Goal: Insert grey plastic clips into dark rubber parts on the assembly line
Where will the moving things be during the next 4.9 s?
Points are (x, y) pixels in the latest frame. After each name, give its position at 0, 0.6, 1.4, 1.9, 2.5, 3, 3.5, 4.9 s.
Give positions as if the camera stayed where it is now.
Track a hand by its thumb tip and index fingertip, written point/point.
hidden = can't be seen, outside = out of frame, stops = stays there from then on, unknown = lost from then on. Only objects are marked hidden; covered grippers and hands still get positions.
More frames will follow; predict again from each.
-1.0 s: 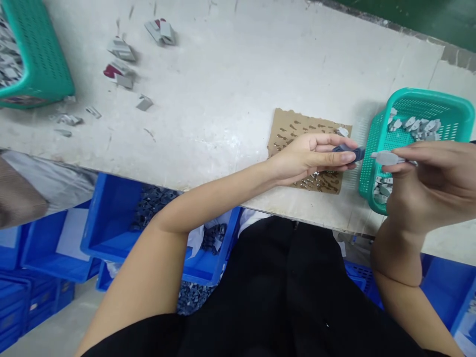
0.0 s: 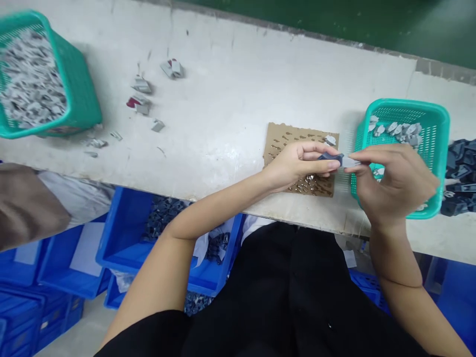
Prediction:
dark blue rubber part: (332, 160) (354, 2) hidden hidden hidden hidden hidden hidden
grey plastic clip: (350, 163) outside hidden hidden hidden hidden hidden hidden
dark blue rubber part: hidden hidden hidden hidden (175, 242) (199, 275) (327, 106) (342, 156)
grey plastic clip: hidden hidden (374, 170) (423, 170) (419, 172) (355, 170) (331, 171) (367, 162)
left hand: (346, 166)/(340, 159) (314, 25)/(309, 22) (247, 32)/(246, 10) (188, 222)/(187, 219) (185, 232)/(190, 235) (202, 252)/(210, 228) (328, 110)/(332, 83) (351, 165)/(350, 155)
right hand: (353, 155)/(345, 158) (357, 191)/(351, 179) (376, 175)/(360, 174) (422, 175)/(396, 161) (465, 177)/(416, 167) (356, 169)/(351, 169) (336, 166)/(325, 170) (374, 155)/(373, 155)

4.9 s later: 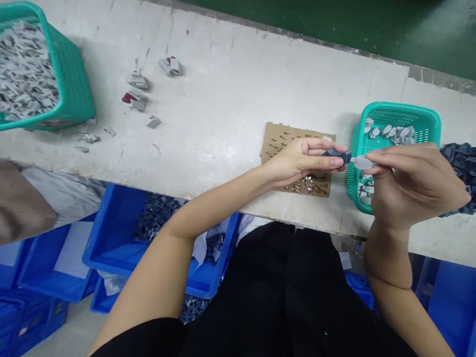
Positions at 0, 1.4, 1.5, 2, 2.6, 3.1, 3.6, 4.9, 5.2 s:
dark blue rubber part: (338, 157) (326, 82) (328, 33) (346, 13) hidden hidden hidden hidden hidden
grey plastic clip: (362, 163) (326, 90) (323, 48) (334, 29) outside stops
dark blue rubber part: hidden hidden hidden hidden hidden hidden (154, 235) (319, 129) (302, 107)
grey plastic clip: hidden hidden hidden hidden (378, 159) (417, 166) (421, 192) (345, 164) (339, 160)
left hand: (346, 164)/(345, 155) (308, 79)/(307, 73) (308, 44)/(302, 39) (317, 18)/(310, 23) (56, 188)/(18, 177) (181, 229)/(181, 228) (166, 235)/(171, 237) (326, 150)/(325, 132) (314, 113)/(308, 112)
right hand: (368, 155)/(367, 154) (365, 169)/(357, 160) (354, 178)/(352, 167) (359, 186)/(348, 183) (381, 159)/(362, 155) (435, 171)/(394, 150) (440, 195)/(388, 182) (342, 165)/(341, 160) (342, 159)/(335, 156)

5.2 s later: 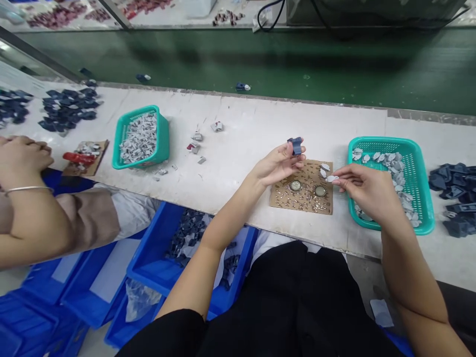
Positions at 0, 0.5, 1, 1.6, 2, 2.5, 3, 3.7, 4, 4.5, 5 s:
dark blue rubber part: (295, 146) (287, 147) (289, 154) (296, 156) (314, 173) (318, 177) (319, 181) (343, 179) (379, 175) (337, 89) (325, 82)
grey plastic clip: (332, 179) (320, 187) (317, 190) (317, 186) (345, 174) (333, 178) (331, 182) (351, 181) (383, 176) (345, 88) (332, 83)
left hand: (301, 149)/(301, 148) (300, 143)/(305, 141) (297, 144)/(304, 138) (309, 152)/(315, 145) (323, 173)/(328, 170) (326, 181)/(330, 175) (329, 188)/(329, 181) (334, 184)/(326, 180) (337, 175)/(332, 171) (309, 98)/(304, 92) (294, 94)/(292, 88)
right hand: (335, 178)/(330, 177) (332, 182)/(324, 186) (329, 186)/(324, 191) (330, 181)/(322, 186) (343, 169)/(343, 169) (342, 174)/(329, 174) (345, 173)/(328, 180) (353, 176)/(333, 180) (350, 171)/(343, 169) (354, 193)/(349, 196) (365, 200)/(350, 201)

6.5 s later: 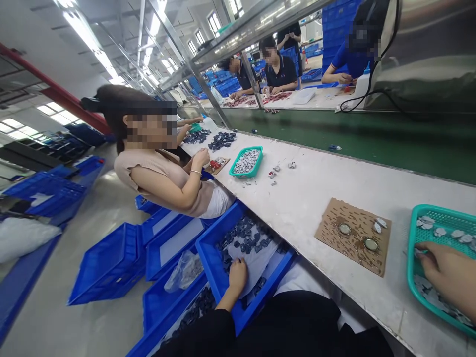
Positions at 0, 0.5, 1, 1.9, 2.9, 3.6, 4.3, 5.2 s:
dark blue rubber part: hidden hidden hidden (355, 195) (362, 208) (364, 210) (365, 207) (371, 197)
grey plastic clip: hidden hidden (421, 250) (406, 231) (408, 235) (413, 240) (396, 236) (377, 244)
left hand: (252, 269)/(247, 261) (252, 275)/(247, 267) (252, 272)/(248, 266) (354, 197)/(359, 192) (363, 212)/(374, 209) (372, 220)/(377, 212) (366, 209)/(372, 205) (363, 199)/(376, 194)

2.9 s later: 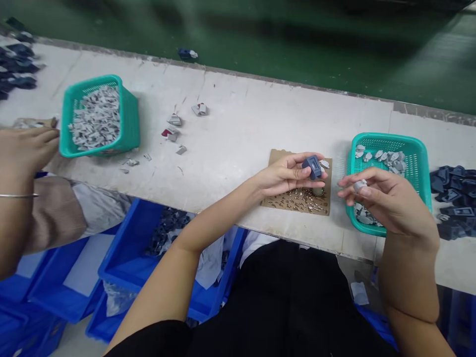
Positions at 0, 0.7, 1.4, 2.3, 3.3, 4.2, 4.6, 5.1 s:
dark blue rubber part: (312, 168) (309, 167) (307, 162) (305, 148) (314, 178) (318, 180) (301, 146) (305, 96)
grey plastic clip: (360, 185) (352, 185) (332, 183) (309, 192) (337, 183) (330, 183) (313, 144) (316, 94)
left hand: (314, 173)/(323, 161) (325, 179)/(327, 165) (314, 163)/(320, 154) (309, 150)/(323, 138) (332, 188)/(331, 180) (332, 191)/(328, 184) (304, 151)/(304, 145) (303, 95)/(298, 95)
right hand: (352, 189)/(351, 185) (358, 185)/(346, 175) (338, 183)/(337, 174) (326, 186)/(319, 190) (347, 179)/(347, 181) (350, 175)/(332, 183) (349, 180)/(345, 169) (349, 208)/(345, 197)

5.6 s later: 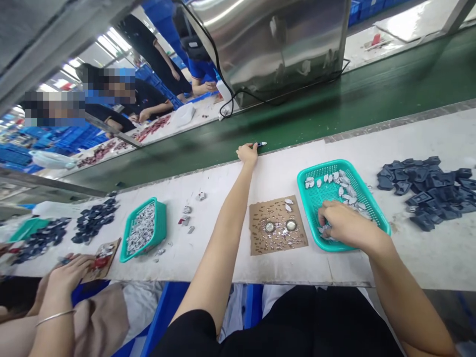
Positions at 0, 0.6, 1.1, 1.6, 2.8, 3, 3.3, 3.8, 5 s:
dark blue rubber part: (258, 146) (191, 179) stops
grey plastic clip: (264, 144) (194, 179) stops
dark blue rubber part: hidden hidden hidden (211, 356) (253, 202) (266, 198) (270, 204) (277, 215) (273, 201)
grey plastic clip: hidden (319, 206) (302, 217) (295, 214) (294, 224) (290, 224) (285, 212) (277, 216) (280, 204)
left hand: (257, 143)/(255, 146) (206, 302)/(203, 295) (218, 349)/outside outside (249, 204)/(258, 192) (263, 198)/(269, 190) (270, 207)/(272, 202) (275, 219)/(284, 210) (271, 205)/(278, 196)
right hand: (330, 231)/(325, 229) (313, 205)/(313, 202) (300, 220)/(299, 209) (292, 222)/(295, 214) (298, 218)/(296, 225) (293, 218)/(291, 225) (286, 209)/(281, 213) (282, 212)/(272, 214) (286, 204)/(282, 196)

